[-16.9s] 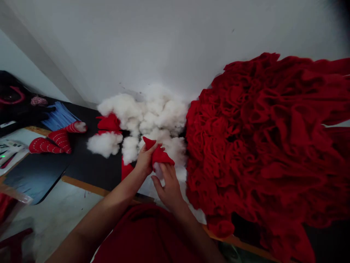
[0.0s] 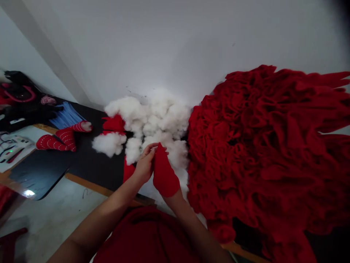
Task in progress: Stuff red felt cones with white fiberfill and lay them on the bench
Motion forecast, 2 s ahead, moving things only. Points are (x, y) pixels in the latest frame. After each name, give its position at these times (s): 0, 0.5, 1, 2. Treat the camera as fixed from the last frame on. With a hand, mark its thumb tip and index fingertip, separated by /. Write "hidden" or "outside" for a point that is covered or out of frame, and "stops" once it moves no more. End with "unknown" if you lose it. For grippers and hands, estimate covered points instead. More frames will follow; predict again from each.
red felt cone: (165, 173) (164, 164) (167, 169) (163, 168)
left hand: (158, 148)/(159, 145) (158, 148)/(163, 150) (162, 154)/(166, 154) (158, 149)/(160, 150)
right hand: (152, 156)/(150, 142) (158, 175)/(155, 167) (159, 174)/(158, 165) (166, 177)/(168, 169)

